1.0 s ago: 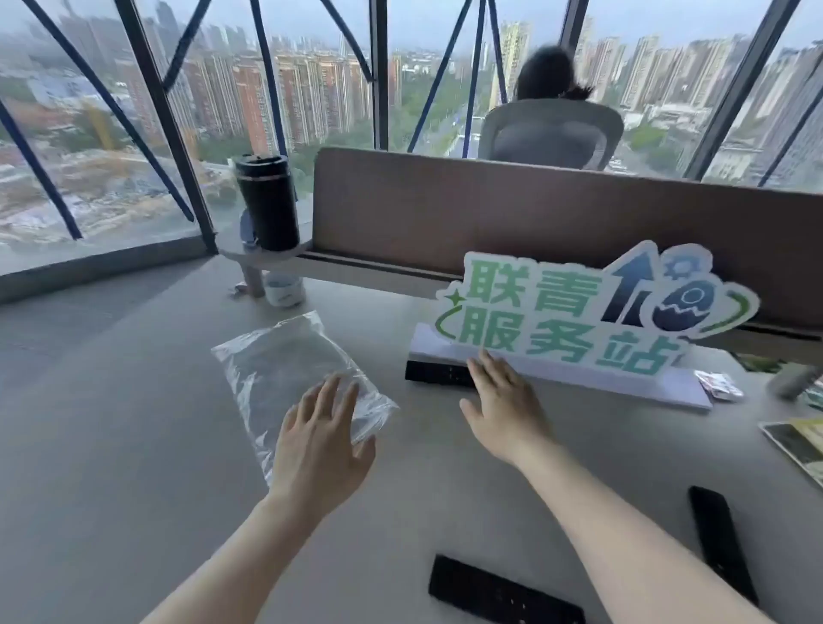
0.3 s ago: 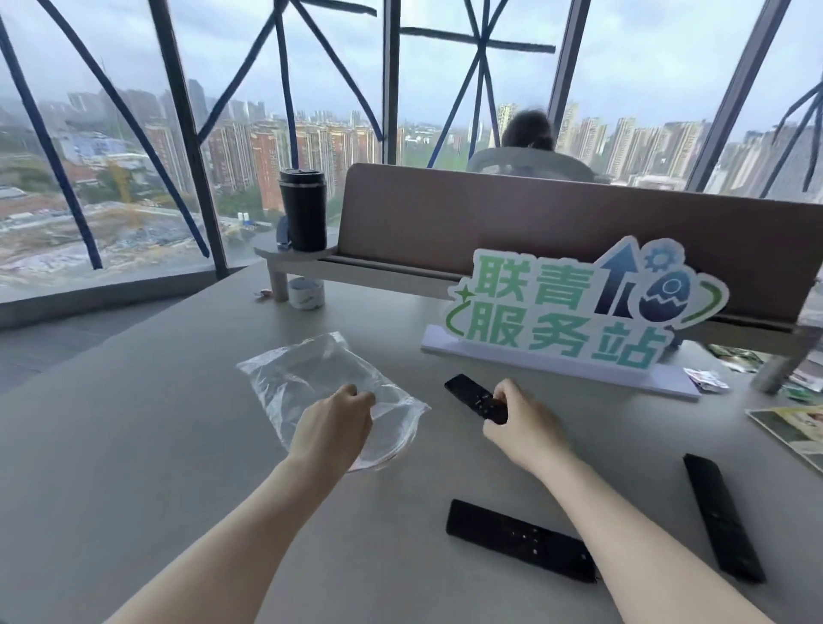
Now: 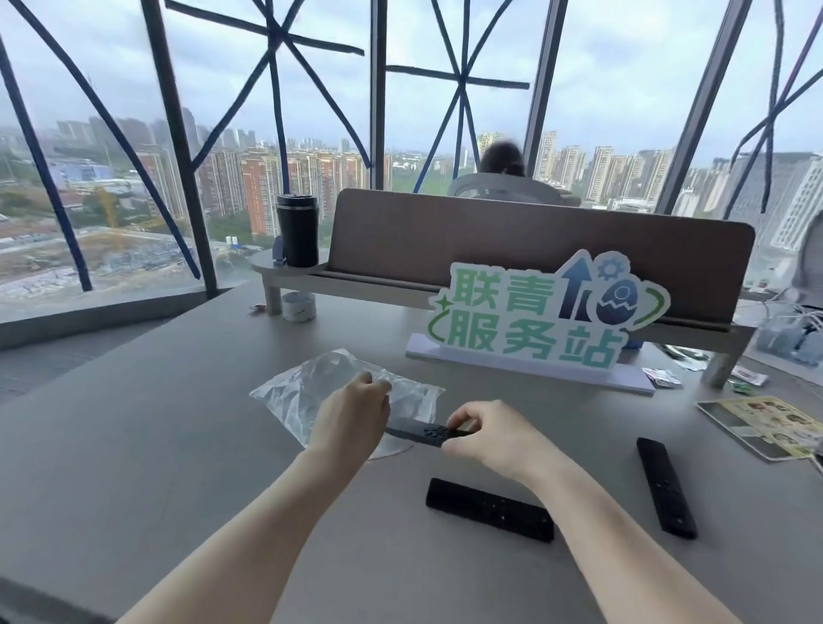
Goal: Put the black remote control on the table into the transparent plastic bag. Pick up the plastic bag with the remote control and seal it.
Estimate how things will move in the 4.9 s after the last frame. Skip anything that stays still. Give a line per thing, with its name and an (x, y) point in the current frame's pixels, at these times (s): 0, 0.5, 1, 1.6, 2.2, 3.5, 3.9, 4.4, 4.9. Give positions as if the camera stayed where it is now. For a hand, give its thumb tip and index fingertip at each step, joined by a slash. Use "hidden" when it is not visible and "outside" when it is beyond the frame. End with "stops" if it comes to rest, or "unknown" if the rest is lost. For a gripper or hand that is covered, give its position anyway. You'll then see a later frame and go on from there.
transparent plastic zip bag: (341, 399) (325, 439) (346, 446) (421, 477) (505, 462) (517, 453) (581, 472) (632, 509) (612, 499)
black remote control: (427, 432) (369, 475) (369, 475) hidden hidden hidden hidden hidden hidden
black remote control: (490, 509) (490, 509) (531, 522) hidden hidden hidden hidden hidden hidden
left hand: (378, 395)/(381, 400) (375, 415)/(377, 432) (429, 429)/(439, 425) (505, 422)/(508, 426) (594, 387)/(594, 382) (463, 402)/(482, 395) (493, 312)/(494, 307) (508, 343)/(507, 349) (618, 334)/(621, 343)
right hand: (442, 445)/(442, 431) (502, 486)/(502, 456) (538, 522)/(538, 538) (669, 498)/(658, 498) (750, 509)/(747, 528) (652, 426)/(629, 409) (693, 315)/(684, 327) (754, 355)/(806, 404) (629, 332)/(623, 339)

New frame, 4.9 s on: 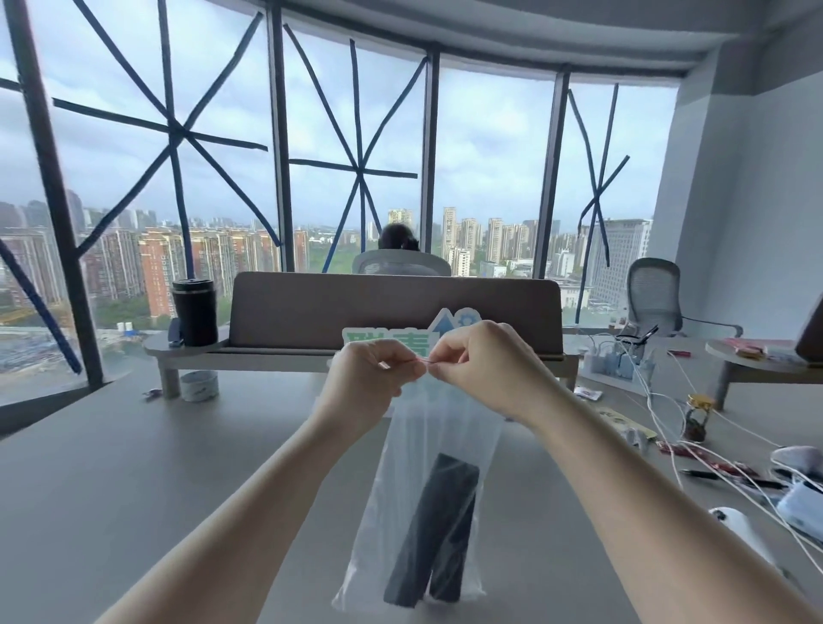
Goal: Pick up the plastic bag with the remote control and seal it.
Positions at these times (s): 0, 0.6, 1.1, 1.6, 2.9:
transparent plastic zip bag: (424, 482) (431, 474) (397, 472) (346, 464) (225, 424)
left hand: (423, 366)/(422, 371) (422, 359)/(425, 364) (383, 346)/(387, 355) (316, 332)/(320, 339) (158, 418)/(160, 417)
right hand: (428, 363)/(427, 369) (427, 358)/(434, 370) (448, 366)/(448, 377) (442, 392)/(449, 405) (259, 431)/(264, 444)

